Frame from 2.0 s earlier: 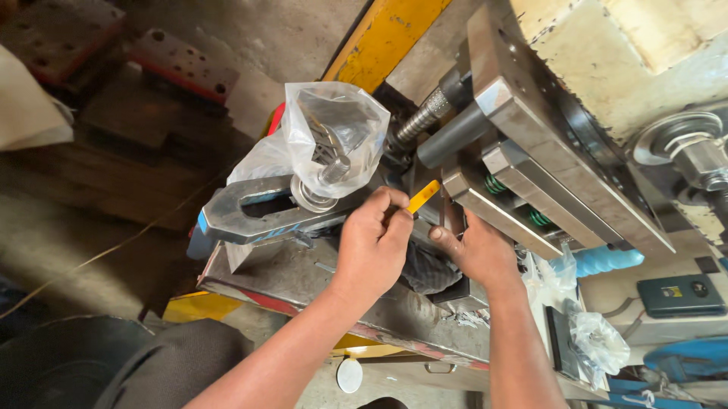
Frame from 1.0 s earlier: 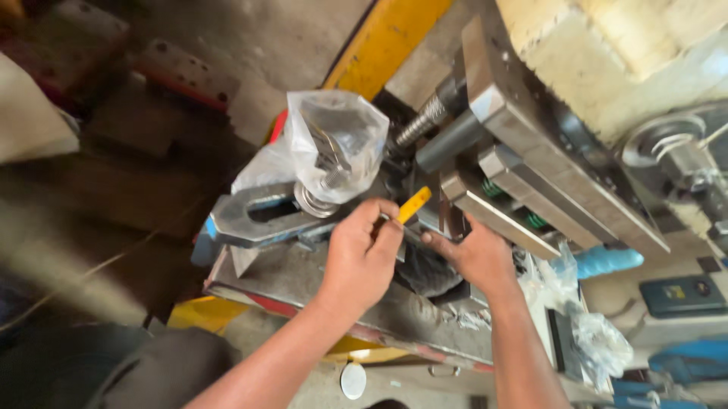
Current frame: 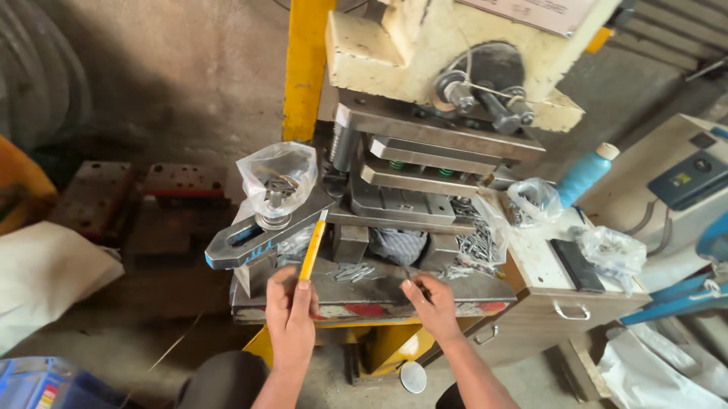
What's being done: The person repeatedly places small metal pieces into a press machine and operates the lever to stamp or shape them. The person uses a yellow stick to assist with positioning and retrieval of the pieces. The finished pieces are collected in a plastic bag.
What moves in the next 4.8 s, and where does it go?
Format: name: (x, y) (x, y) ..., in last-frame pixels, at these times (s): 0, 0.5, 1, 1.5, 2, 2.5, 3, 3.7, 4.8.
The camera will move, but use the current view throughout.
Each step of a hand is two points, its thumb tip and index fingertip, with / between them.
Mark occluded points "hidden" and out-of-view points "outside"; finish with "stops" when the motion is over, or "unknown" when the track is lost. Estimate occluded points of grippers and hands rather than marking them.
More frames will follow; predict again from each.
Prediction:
yellow stick with metal tip: (312, 252) (309, 261) (307, 260) (306, 260) (337, 240) (347, 201) (343, 226) (368, 201) (341, 225)
left hand: (306, 285)/(302, 274) (297, 291)/(298, 283) (293, 288)/(295, 281) (296, 285)/(296, 281) (317, 260)/(321, 258) (335, 204)/(338, 200) (322, 242)/(324, 239) (358, 208)/(362, 208) (326, 244)/(329, 242)
right hand: (406, 286)/(407, 292) (399, 290)/(404, 295) (393, 292)/(398, 296) (396, 293)/(402, 296) (396, 298)/(403, 300) (395, 305)/(400, 304) (400, 298)/(405, 297) (381, 229)/(401, 206) (382, 227)/(382, 186)

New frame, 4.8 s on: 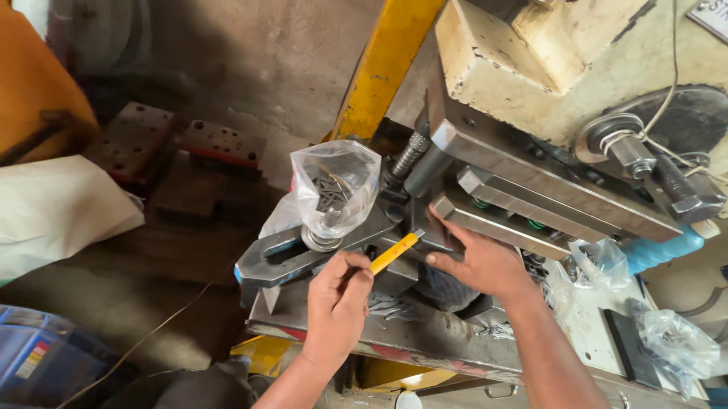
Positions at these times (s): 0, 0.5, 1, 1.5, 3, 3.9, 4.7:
yellow stick with metal tip: (390, 256) (413, 249) (405, 254) (400, 248) (396, 246) (394, 250) (386, 255)
left hand: (368, 275)/(372, 273) (393, 265)/(395, 266) (385, 267)/(388, 266) (378, 261)/(381, 260) (376, 262)/(379, 260) (370, 267)/(373, 266) (363, 270)/(365, 269)
right hand: (431, 263)/(441, 213) (423, 213)/(435, 203) (436, 261)/(448, 240) (444, 264)/(450, 239) (428, 258)/(442, 202) (433, 255)/(459, 219) (366, 349)/(379, 331)

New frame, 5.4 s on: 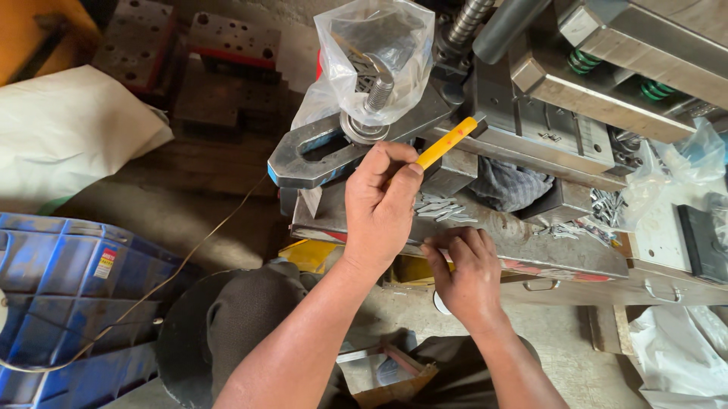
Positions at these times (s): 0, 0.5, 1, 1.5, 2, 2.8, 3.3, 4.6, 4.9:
yellow stick with metal tip: (442, 147) (436, 148) (441, 148) (443, 148) (443, 148) (445, 140) (451, 148) (497, 116) (501, 116)
small thin metal strip: hidden (457, 240) (543, 125) (522, 106) (522, 100) (518, 119) hidden hidden hidden
left hand: (414, 168)/(417, 166) (410, 168)/(414, 167) (417, 168)/(421, 167) (420, 170)/(424, 168) (421, 170)/(425, 167) (418, 169)/(421, 168) (423, 176)/(426, 172) (485, 113)/(487, 114) (489, 115)/(491, 112)
right hand: (428, 250)/(435, 245) (471, 256)/(476, 246) (529, 156)/(546, 122) (512, 125)/(534, 108) (525, 134)/(542, 98) (492, 156)/(534, 86) (495, 215)/(519, 181) (483, 255)/(490, 237) (485, 254)/(490, 238)

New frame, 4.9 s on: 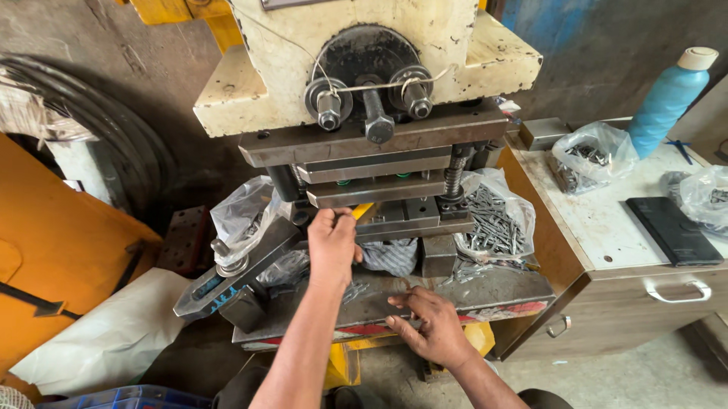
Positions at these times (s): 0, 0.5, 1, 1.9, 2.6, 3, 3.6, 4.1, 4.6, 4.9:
yellow stick with metal tip: (358, 212) (357, 211) (376, 221) (347, 273) stops
left hand: (348, 216)/(350, 213) (349, 213)/(349, 216) (359, 236)/(362, 236) (328, 298)/(331, 295) (329, 299)/(331, 298) (323, 305)/(322, 301) (327, 304)/(329, 302) stops
right hand: (390, 320)/(394, 304) (387, 320)/(393, 303) (393, 320)/(397, 302) (395, 234)/(418, 203) (410, 235)/(429, 201) (530, 221)/(539, 216) (449, 247)/(447, 226) (416, 228)/(408, 209) (430, 216)/(426, 209) (419, 227)/(421, 204)

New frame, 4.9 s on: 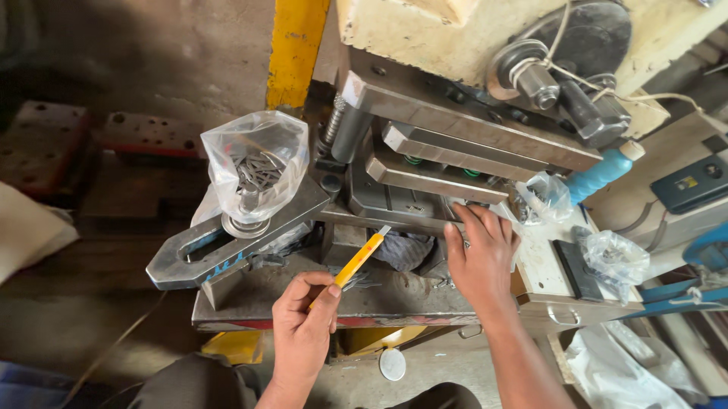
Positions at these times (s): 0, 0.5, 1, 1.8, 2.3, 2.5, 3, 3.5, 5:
yellow stick with metal tip: (357, 262) (359, 261) (352, 262) (333, 270) (324, 278) stops
left hand: (334, 288)/(335, 286) (339, 288)/(340, 285) (335, 289)/(335, 284) (309, 301)/(307, 294) (296, 310)/(295, 302) stops
right hand: (448, 230)/(456, 207) (420, 218)/(444, 180) (418, 210)/(446, 186) (471, 296)/(474, 284) (462, 291)/(465, 276) (450, 290)/(454, 276) (445, 300)/(458, 277) (442, 301)/(453, 279) (492, 287)/(500, 287)

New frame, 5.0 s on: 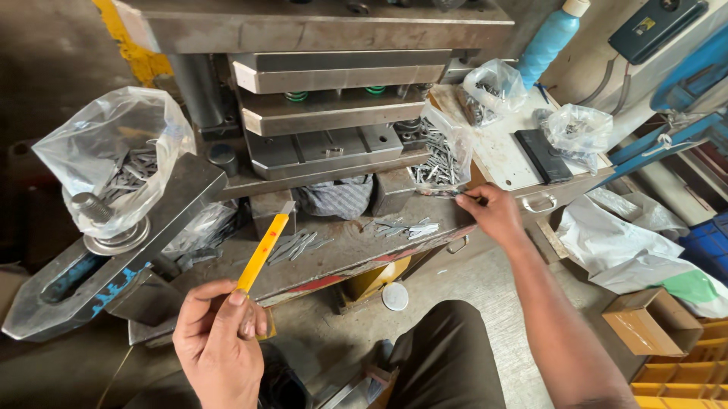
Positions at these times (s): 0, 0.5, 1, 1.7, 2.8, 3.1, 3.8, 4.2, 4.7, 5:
yellow stick with metal tip: (260, 256) (258, 257) (260, 258) (262, 258) (281, 248) (284, 251) (284, 255) (287, 254) (283, 254) (275, 257)
small thin metal strip: (446, 194) (437, 195) (457, 203) (465, 196) (342, 135) (338, 132) (330, 127) (336, 121) (340, 118) (342, 120)
left hand: (237, 296)/(234, 291) (234, 299)/(232, 292) (235, 300)/(232, 293) (237, 298)/(234, 291) (269, 288)/(270, 282) (273, 291)/(274, 286) (274, 298)/(272, 291) (276, 296)/(274, 289) (272, 297)/(273, 287) (264, 302)/(264, 293)
right hand: (458, 199)/(466, 197) (452, 217)/(456, 197) (463, 210)/(467, 200) (478, 203)/(486, 200) (336, 149)/(346, 106) (341, 139)/(348, 96) (341, 141)/(359, 98) (344, 125)/(355, 93) (349, 121)/(360, 89) (356, 130)/(364, 92)

